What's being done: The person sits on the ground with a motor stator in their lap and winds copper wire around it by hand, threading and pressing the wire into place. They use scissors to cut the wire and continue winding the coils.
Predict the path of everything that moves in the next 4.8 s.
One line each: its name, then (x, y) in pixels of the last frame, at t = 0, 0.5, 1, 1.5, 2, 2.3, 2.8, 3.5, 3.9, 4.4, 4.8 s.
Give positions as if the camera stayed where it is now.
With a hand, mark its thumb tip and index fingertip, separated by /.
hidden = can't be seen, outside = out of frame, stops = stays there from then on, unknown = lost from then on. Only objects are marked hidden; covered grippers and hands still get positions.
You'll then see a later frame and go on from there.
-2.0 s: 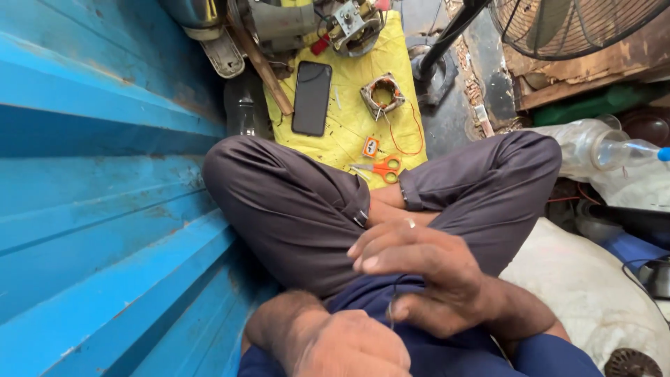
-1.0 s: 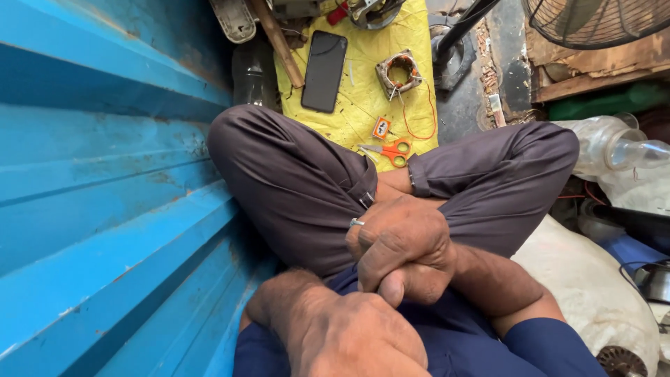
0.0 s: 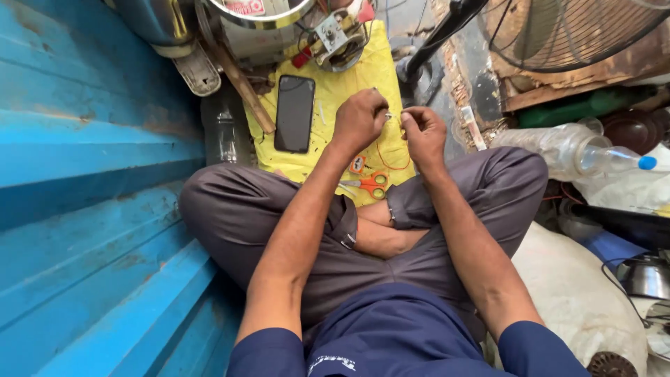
thin black lead wire: (394, 114) (393, 115) (333, 138) (334, 140) (331, 139) (332, 136) (333, 140) (332, 139) (331, 135) (330, 126) (327, 131)
right hand: (404, 115)/(404, 113) (405, 109)/(404, 109) (407, 115)/(416, 117) (397, 115)/(394, 119) (393, 119)/(396, 117) (412, 109)/(411, 122) (407, 111)/(406, 118) (399, 116)/(407, 116) (402, 109)/(404, 112) (400, 114)/(397, 119) (391, 120)/(395, 108)

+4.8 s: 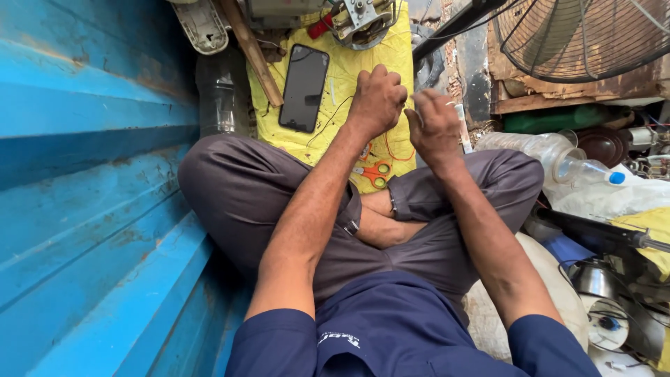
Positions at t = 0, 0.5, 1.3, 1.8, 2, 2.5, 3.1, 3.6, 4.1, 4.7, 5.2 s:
orange-handled scissors: (372, 173) (372, 173) (372, 173) (372, 173) (365, 165) (364, 169) (399, 133) (396, 119) (394, 119) (384, 186) (370, 175)
left hand: (401, 101)/(399, 104) (400, 100)/(399, 102) (401, 101)/(401, 102) (400, 103)/(403, 109) (408, 101)/(407, 101) (393, 83)/(392, 81) (387, 81)/(387, 80) (387, 81)/(385, 82) (387, 84)/(385, 85) (358, 36)/(359, 34) (356, 55)/(353, 57)
right hand: (409, 108)/(415, 96) (409, 101)/(417, 89) (414, 93)/(420, 106) (378, 183)/(377, 169) (367, 185)/(360, 169) (372, 183)/(370, 171) (410, 142)/(389, 131) (407, 124)/(388, 112) (399, 130)/(387, 114) (390, 196)/(378, 170) (381, 185)/(379, 180)

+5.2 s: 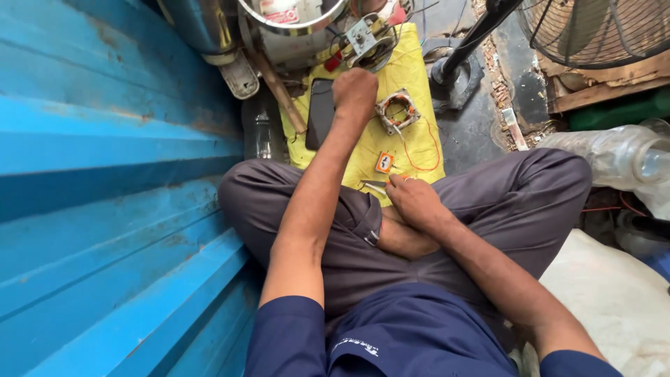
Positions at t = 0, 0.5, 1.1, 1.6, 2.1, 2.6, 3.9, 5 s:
orange-handled scissors: (383, 187) (398, 181) (388, 191) (388, 191) (388, 191) (388, 191) (378, 177) (424, 154)
thin black lead wire: hidden hidden hidden hidden (365, 115) (401, 127) (403, 115) (413, 129)
left hand: (362, 83)/(360, 85) (375, 108)/(377, 106) (402, 113)/(398, 106) (399, 111)/(398, 108) (332, 119)/(335, 119) (397, 121)/(397, 115) (404, 119)/(406, 117) (414, 130)/(411, 130)
right hand: (394, 196)/(392, 191) (387, 199)/(388, 193) (406, 118)/(405, 109) (412, 111)/(415, 112) (427, 108)/(427, 111) (426, 132)/(439, 115) (379, 198)/(382, 188) (421, 170)/(421, 139)

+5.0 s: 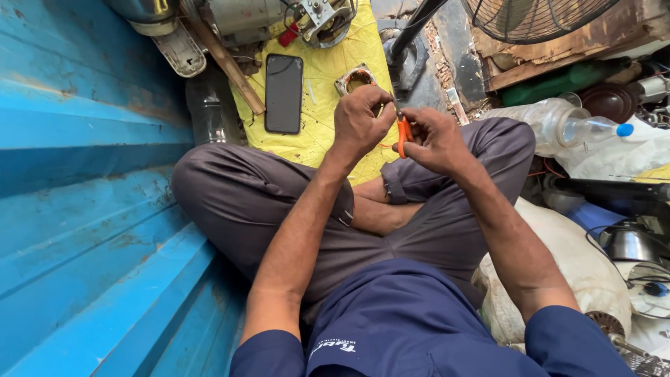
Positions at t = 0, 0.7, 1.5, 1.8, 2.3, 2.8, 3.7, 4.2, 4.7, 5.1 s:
orange-handled scissors: (403, 128) (408, 133) (361, 162) (349, 170) stops
motor stator with copper coils: (356, 82) (356, 82) (356, 82) (356, 82) (356, 82) (345, 90) stops
thin black lead wire: (394, 101) (402, 107) (361, 103) (357, 104) (357, 104) (364, 101) hidden hidden hidden hidden
left hand: (391, 104)/(388, 104) (399, 108)/(399, 106) (354, 96)/(358, 92) (351, 99)/(350, 95) (350, 104)/(353, 103) (359, 100)/(358, 95) (354, 101)/(359, 97) (364, 102)/(362, 102) (360, 101)/(360, 101) (357, 103)/(359, 102)
right hand: (399, 146)/(397, 114) (400, 152)/(402, 121) (342, 168)/(346, 169) (365, 164)/(361, 163) (366, 115)/(367, 107) (386, 100)/(390, 100) (392, 79)/(389, 85) (395, 89)/(390, 94) (376, 104)/(369, 99) (381, 95)/(380, 92)

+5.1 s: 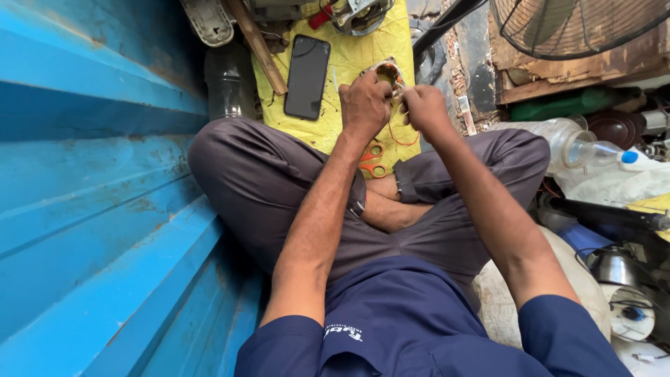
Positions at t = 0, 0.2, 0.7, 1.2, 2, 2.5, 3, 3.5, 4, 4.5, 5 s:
left hand: (383, 95)/(385, 94) (383, 96)/(387, 93) (388, 94)/(388, 94) (383, 94)/(387, 93) (380, 95)/(386, 95) (381, 95)/(386, 93) (382, 93)/(387, 94) (381, 93)/(386, 95) (397, 100)/(395, 99) (395, 92)/(397, 88) (382, 92)/(382, 91)
right hand: (409, 89)/(409, 87) (400, 100)/(399, 96) (401, 95)/(407, 104) (397, 93)/(397, 106) (394, 100)/(399, 97) (404, 95)/(404, 87) (406, 89)/(402, 106) (397, 89)/(395, 104) (417, 93)/(413, 97) (394, 97)/(393, 88) (393, 99)/(388, 99)

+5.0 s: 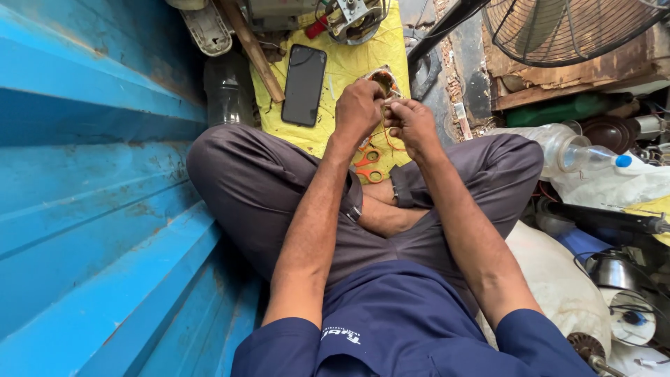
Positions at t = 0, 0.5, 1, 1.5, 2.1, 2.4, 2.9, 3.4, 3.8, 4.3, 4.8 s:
right hand: (391, 105)/(387, 105) (390, 106)/(391, 98) (395, 99)/(395, 108) (395, 96)/(394, 101) (398, 97)/(395, 105) (394, 100)/(399, 103) (395, 103)/(396, 97) (397, 99)/(398, 102) (399, 105)/(396, 98) (375, 162)/(380, 156) (376, 166)/(376, 160)

